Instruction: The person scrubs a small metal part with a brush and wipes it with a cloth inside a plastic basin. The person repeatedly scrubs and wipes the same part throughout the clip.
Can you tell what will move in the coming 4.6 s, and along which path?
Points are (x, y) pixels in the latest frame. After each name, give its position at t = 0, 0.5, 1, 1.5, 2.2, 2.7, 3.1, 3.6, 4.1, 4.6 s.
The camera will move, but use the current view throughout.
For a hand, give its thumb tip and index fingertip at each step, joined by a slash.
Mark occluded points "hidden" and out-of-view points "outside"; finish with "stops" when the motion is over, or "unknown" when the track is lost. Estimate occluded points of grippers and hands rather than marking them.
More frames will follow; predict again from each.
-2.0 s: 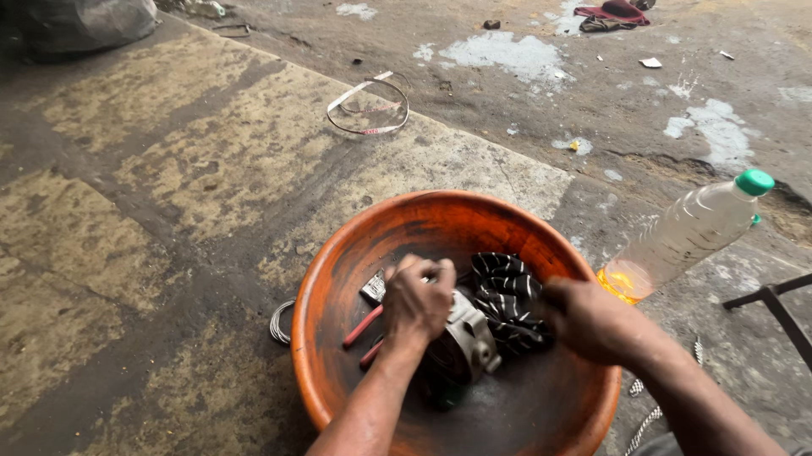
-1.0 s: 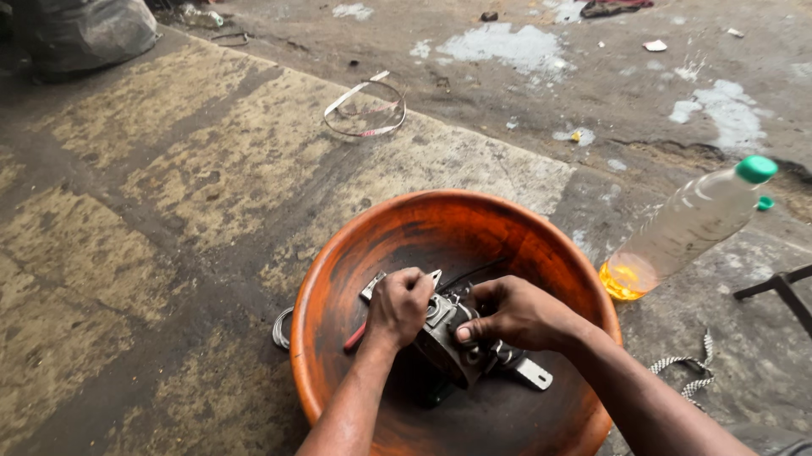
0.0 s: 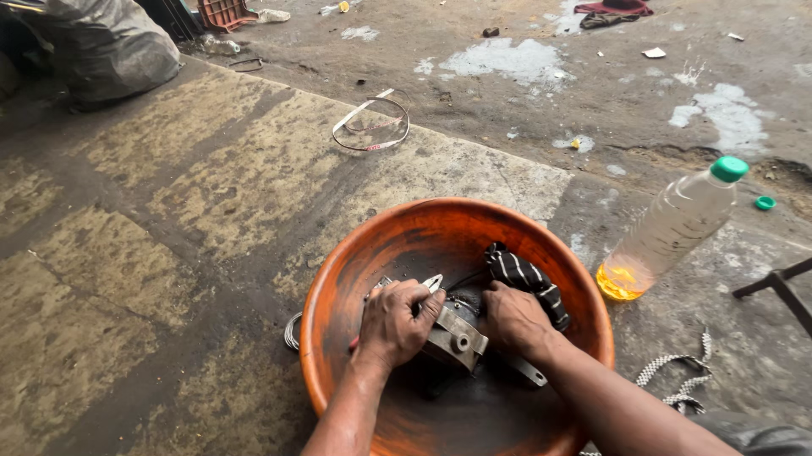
grey metal housing part: (450, 338) (444, 349) (442, 365) (446, 364) (446, 369) (442, 366) (438, 362) (442, 370) (442, 361) (442, 357)
black cloth with white stripes: (527, 281) (502, 307) (453, 299) stops
small dark scrubbing pad: hidden hidden (502, 352) (473, 342) (475, 355) (472, 358) (470, 361) hidden hidden hidden
left hand: (442, 294)/(429, 312) (432, 301)/(425, 310) (442, 301)/(450, 315) (447, 295)/(457, 322) (439, 296)/(462, 295) (440, 294)/(462, 293) (438, 289)/(458, 291) (448, 292)/(470, 299) (441, 283)/(463, 292) (440, 282)/(462, 291)
right hand: (486, 318)/(492, 310) (519, 296)/(507, 297) (502, 357)/(492, 336) (478, 346)/(477, 338) (462, 347)/(476, 355) (454, 321)/(463, 323) (455, 344)/(465, 345) (457, 331)/(465, 330) (461, 322)/(469, 324) (457, 333)/(461, 336)

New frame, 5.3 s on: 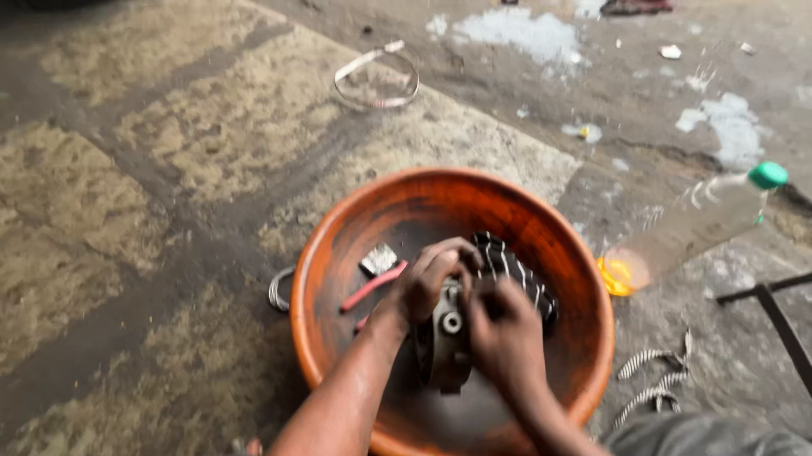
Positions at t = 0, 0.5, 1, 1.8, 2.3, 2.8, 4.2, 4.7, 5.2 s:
left hand: (451, 262)/(472, 271) (456, 261)/(473, 267) (464, 265)/(476, 281) (456, 244)/(486, 265) (447, 242)/(476, 262) (454, 249)/(483, 269) (458, 250)/(482, 274) (460, 260)/(479, 280) (439, 244)/(465, 271)
right hand: (466, 297)/(468, 300) (471, 301)/(475, 306) (468, 322)/(470, 320) (460, 312)/(475, 303) (468, 308)/(489, 298) (471, 302)/(472, 288) (459, 313)/(467, 301) (452, 310)/(462, 299) (462, 294)/(474, 298)

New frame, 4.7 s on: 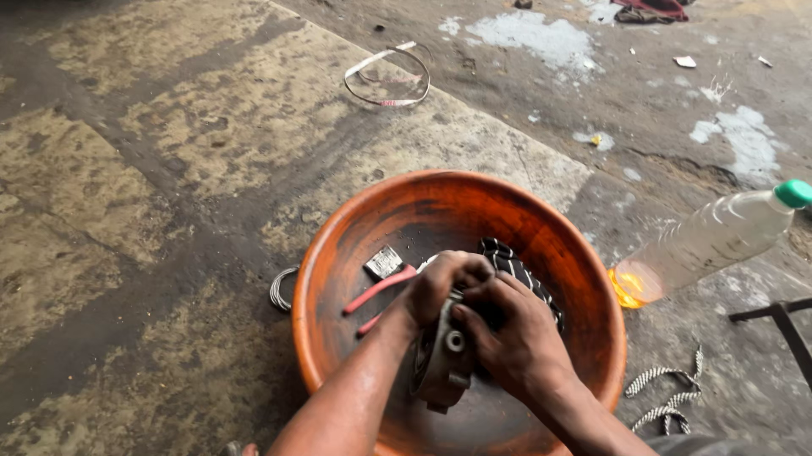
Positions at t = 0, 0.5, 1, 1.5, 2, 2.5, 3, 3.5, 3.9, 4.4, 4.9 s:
grey metal housing part: (445, 352) (455, 339) (458, 339) (450, 334) (456, 333) (458, 333) (462, 324) (460, 320) (464, 311) (470, 315) (473, 308)
small dark scrubbing pad: hidden hidden hidden hidden hidden (495, 324) (485, 293) (500, 297) (513, 300) (509, 296) (506, 291)
left hand: (471, 265)/(490, 286) (450, 248)/(475, 277) (450, 244)/(481, 273) (439, 239)/(472, 260) (456, 257)/(466, 262) (460, 284)/(435, 290) (449, 282)/(441, 310) (449, 280)/(430, 288) (451, 267)/(429, 310) (466, 268)/(446, 305) (463, 262)/(448, 289)
right hand: (463, 317)/(473, 306) (472, 300)/(484, 305) (473, 313)/(481, 315) (472, 303)/(477, 308) (483, 290)/(488, 299) (496, 324)/(495, 320) (480, 298)/(489, 295) (487, 321)/(494, 320) (518, 302)/(518, 284) (500, 363)/(488, 280) (502, 299)/(507, 269)

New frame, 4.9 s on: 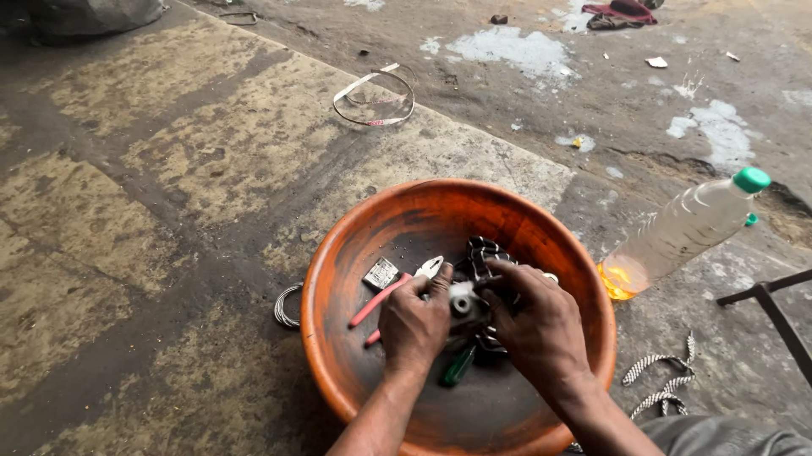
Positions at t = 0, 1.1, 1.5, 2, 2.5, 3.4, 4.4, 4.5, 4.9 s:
left hand: (448, 266)/(437, 294) (434, 272)/(437, 307) (428, 271)/(412, 281) (426, 274)/(411, 280) (427, 272)/(422, 304) (431, 279)/(431, 315) (435, 284)/(429, 315) (432, 274)/(432, 300) (441, 284)/(435, 312)
right hand: (487, 297)/(489, 269) (507, 316)/(485, 297) (504, 306)/(491, 292) (504, 308)/(489, 290) (507, 307)/(486, 292) (499, 304)/(484, 288) (506, 322)/(485, 286) (503, 324)/(478, 288) (509, 319)/(480, 283)

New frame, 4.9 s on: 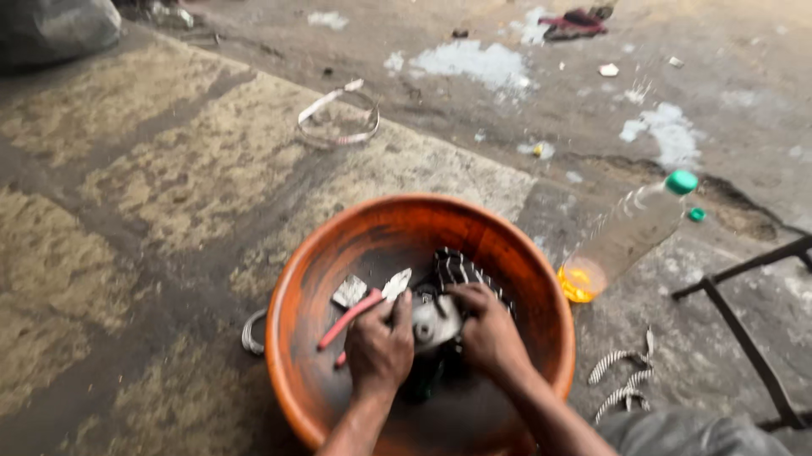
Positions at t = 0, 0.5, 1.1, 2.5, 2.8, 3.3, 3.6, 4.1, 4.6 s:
small dark scrubbing pad: hidden hidden hidden hidden hidden (478, 302) (452, 298) hidden hidden
left hand: (408, 295)/(404, 323) (401, 295)/(393, 321) (391, 287)/(382, 286) (417, 285)/(411, 317) (417, 287)/(412, 317) (404, 276)/(407, 318) (433, 284)/(424, 321) stops
right hand: (477, 325)/(447, 291) (476, 333)/(455, 296) (443, 348)/(446, 302) (437, 309)/(442, 303) (440, 312)/(444, 311) (477, 300)/(473, 281) (448, 303)/(453, 289) (456, 306)/(460, 305) (455, 306)/(465, 311)

